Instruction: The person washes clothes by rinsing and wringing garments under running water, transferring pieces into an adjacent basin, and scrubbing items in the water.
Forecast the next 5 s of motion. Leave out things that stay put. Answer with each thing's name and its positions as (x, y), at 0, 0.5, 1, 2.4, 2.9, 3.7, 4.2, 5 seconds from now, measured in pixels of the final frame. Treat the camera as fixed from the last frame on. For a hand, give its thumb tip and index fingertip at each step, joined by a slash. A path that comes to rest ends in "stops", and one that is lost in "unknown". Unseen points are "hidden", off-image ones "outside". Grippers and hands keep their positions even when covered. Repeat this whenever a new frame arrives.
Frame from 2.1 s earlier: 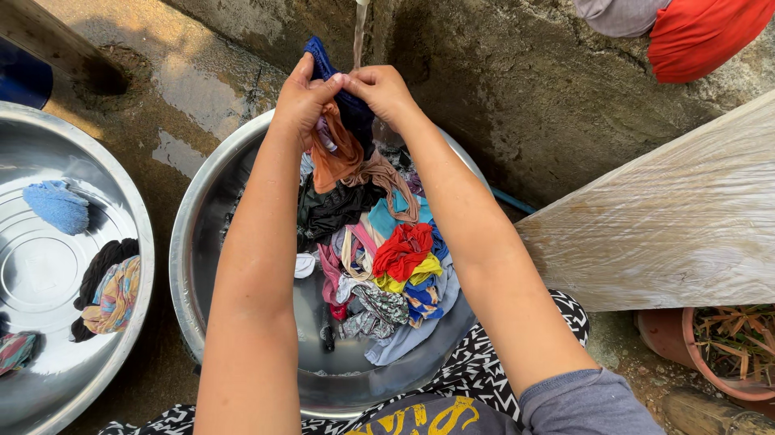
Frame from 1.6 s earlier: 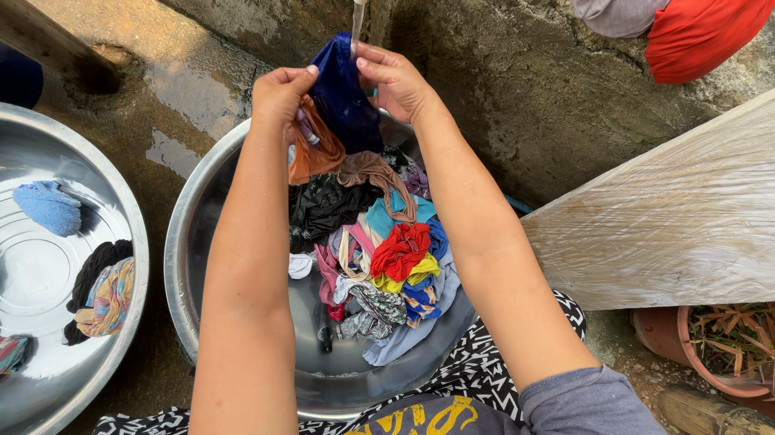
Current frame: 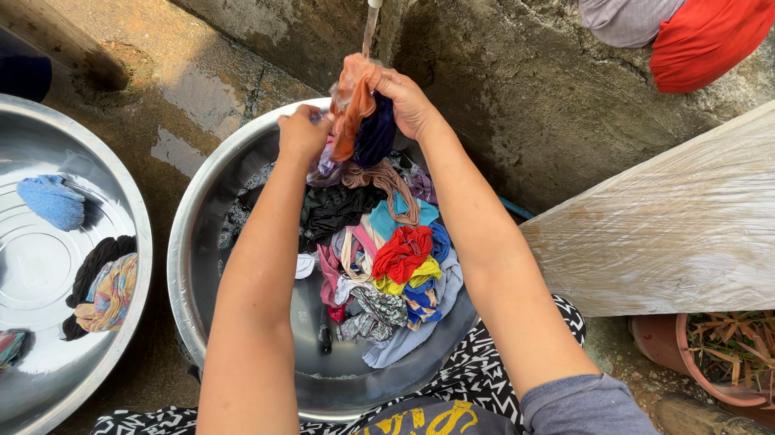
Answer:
bunch of navy, orange and purple garments: (357, 115) (350, 121) (341, 116) (347, 131) (357, 132) (366, 112) (367, 100) (356, 92)
left hand: (340, 126)/(323, 115) (349, 82)/(331, 81) (312, 64)/(288, 79) (303, 81)/(303, 84) (353, 92)/(341, 67) (353, 79)/(337, 78) (369, 108)/(348, 56) (363, 68)/(358, 59)
right hand: (371, 73)/(360, 68) (363, 87)/(356, 97) (345, 77)/(345, 84) (382, 96)/(389, 92) (361, 98)/(355, 81) (375, 69)/(381, 70) (363, 46)/(365, 52) (337, 137)/(365, 66)

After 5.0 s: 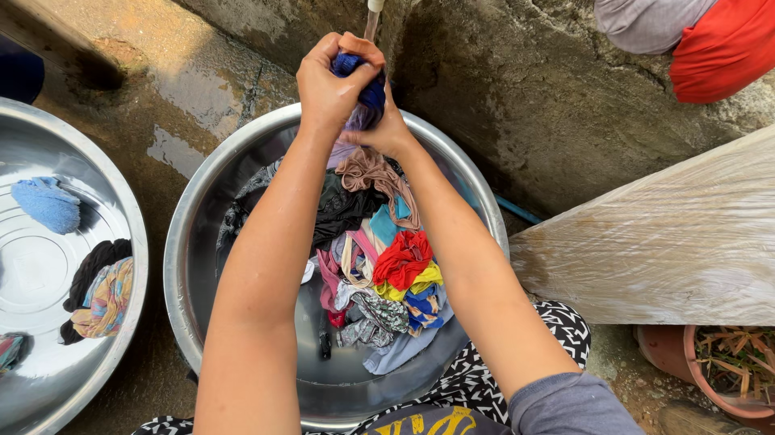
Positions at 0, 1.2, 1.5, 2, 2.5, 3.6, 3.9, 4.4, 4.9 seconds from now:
bunch of navy, orange and purple garments: (362, 91) (376, 109) (372, 98) (371, 96) (376, 157) (261, 265) (126, 291) (91, 235) (91, 235)
left hand: (371, 67)/(366, 56) (338, 74)/(340, 79) (328, 85)/(350, 79) (348, 73)/(351, 61) (423, 206)/(419, 202) (250, 264)/(234, 263) (124, 314)/(137, 321) (157, 221)/(122, 246) (383, 320)/(371, 280)
right hand: (341, 136)/(371, 63) (406, 115)/(380, 100) (399, 65)/(382, 52) (410, 57)/(387, 69) (342, 156)/(359, 158) (284, 230)/(282, 218) (241, 245)/(239, 235) (281, 253)/(279, 247) (398, 265)/(396, 252)

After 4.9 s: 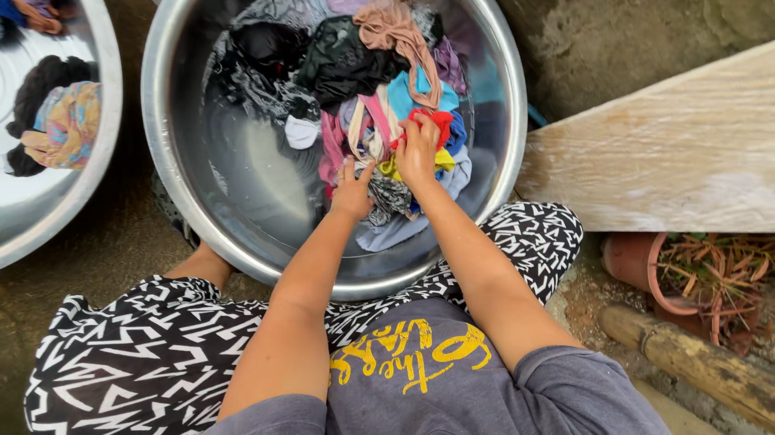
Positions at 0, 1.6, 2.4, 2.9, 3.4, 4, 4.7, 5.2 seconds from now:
bright red garment: (432, 128) (318, 145) (342, 174) outside outside outside outside outside
grey patterned garment: (387, 197) (267, 134) (304, 161) (335, 69) outside outside outside outside
left hand: (372, 197)/(366, 153) (271, 119)/(251, 95) (322, 145)/(316, 115) unknown
right hand: (401, 139)/(402, 123) (320, 98)/(320, 85) (324, 157)/(324, 141) outside outside outside outside outside

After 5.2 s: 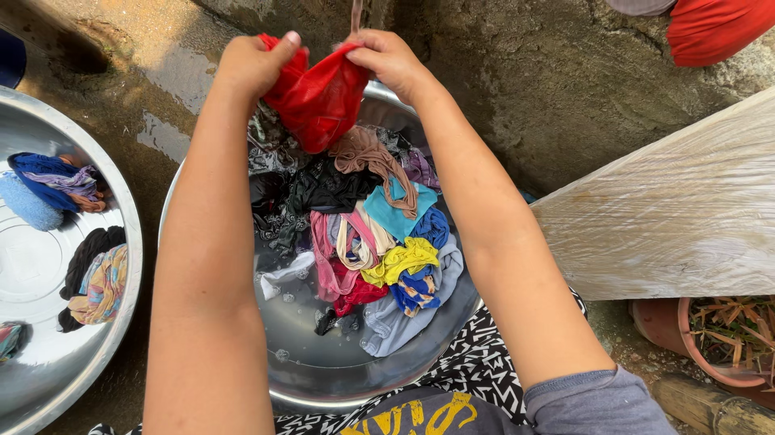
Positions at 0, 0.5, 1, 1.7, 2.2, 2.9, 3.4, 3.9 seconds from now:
bright red garment: (317, 94) (358, 103) (372, 106) (364, 131) (363, 99) (377, 136) (379, 132) (375, 142)
grey patterned garment: (270, 135) (290, 96) (355, 63) (329, 77) (344, 64) (351, 100) (350, 103) (343, 118)
left hand: (293, 34)/(284, 49) (313, 49)/(297, 25) (319, 118)/(307, 81) (352, 46)/(349, 38) (328, 44)/(351, 61) (360, 72)/(345, 43) (356, 114)/(335, 88) (341, 95)/(334, 86)
right hand: (351, 53)/(346, 54) (372, 18)/(374, 9) (390, 23)/(402, 15) (351, 94)/(346, 82) (364, 11)/outside (359, 73)/(356, 91) (375, 62)/(372, 71) (354, 87)/(363, 94)

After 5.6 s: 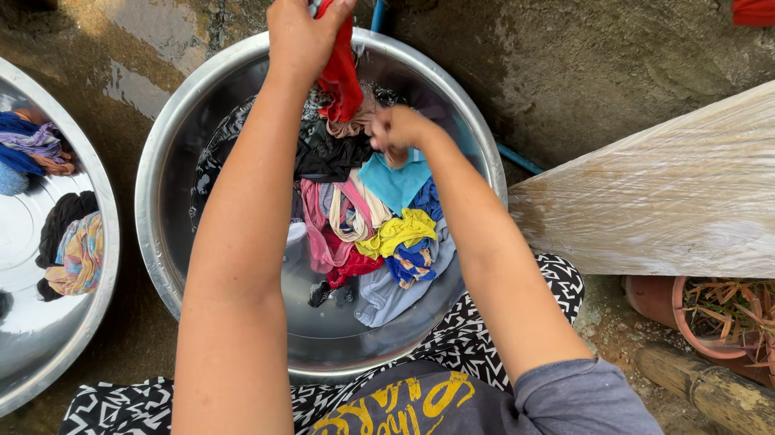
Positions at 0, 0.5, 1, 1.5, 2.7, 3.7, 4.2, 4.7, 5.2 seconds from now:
bright red garment: hidden (322, 123) (308, 102) (318, 77) (346, 67) (332, 105) (317, 114) (339, 110) (345, 107)
tan garment: (369, 121) (347, 88) (347, 53) (374, 26) (380, 64) hidden hidden hidden hidden
yellow garment: (400, 233) (400, 233) (400, 233) (400, 233) (395, 236) (352, 40) (343, 41) (359, 35) (362, 52)
right hand: (377, 148)/(383, 139) (321, 29)/(324, 39) outside/(345, 9) (360, 1)/(359, 15) (402, 233)/(393, 216) (352, 0)/outside outside outside (350, 33)/(361, 14)

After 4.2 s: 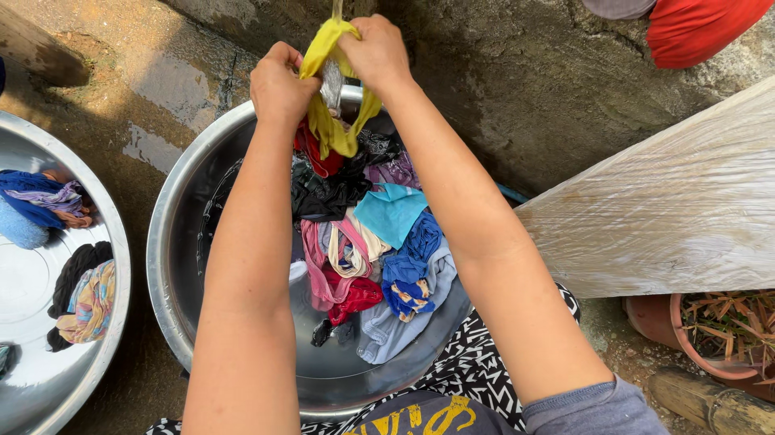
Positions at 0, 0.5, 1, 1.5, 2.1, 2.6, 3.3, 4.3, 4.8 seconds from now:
bright red garment: (315, 150) (335, 145) (341, 142) (342, 130) (335, 120) (330, 115) (331, 99) (353, 114) (358, 106)
tan garment: hidden hidden hidden hidden hidden hidden hidden (328, 112) (328, 92)
yellow garment: (332, 85) (346, 79) (350, 93) (356, 76) (344, 45) (344, 60) (343, 19) (314, 89) (303, 70)
left hand: (319, 82)/(298, 67) (350, 93)/(333, 77) (337, 60)/(336, 45) (320, 28)/(336, 56) (292, 5)/(324, 35) (327, 21)/(331, 29) (339, 24)/(332, 8) (287, 87)/(319, 77) (298, 58)/(276, 53)
right hand: (346, 37)/(349, 40) (355, 35)/(346, 37) (342, 78)/(352, 61) (361, 64)/(358, 62) (345, 17)/(334, 14) (333, 85)/(337, 66) (338, 152)/(360, 57) (343, 92)/(340, 84) (366, 75)/(335, 81)

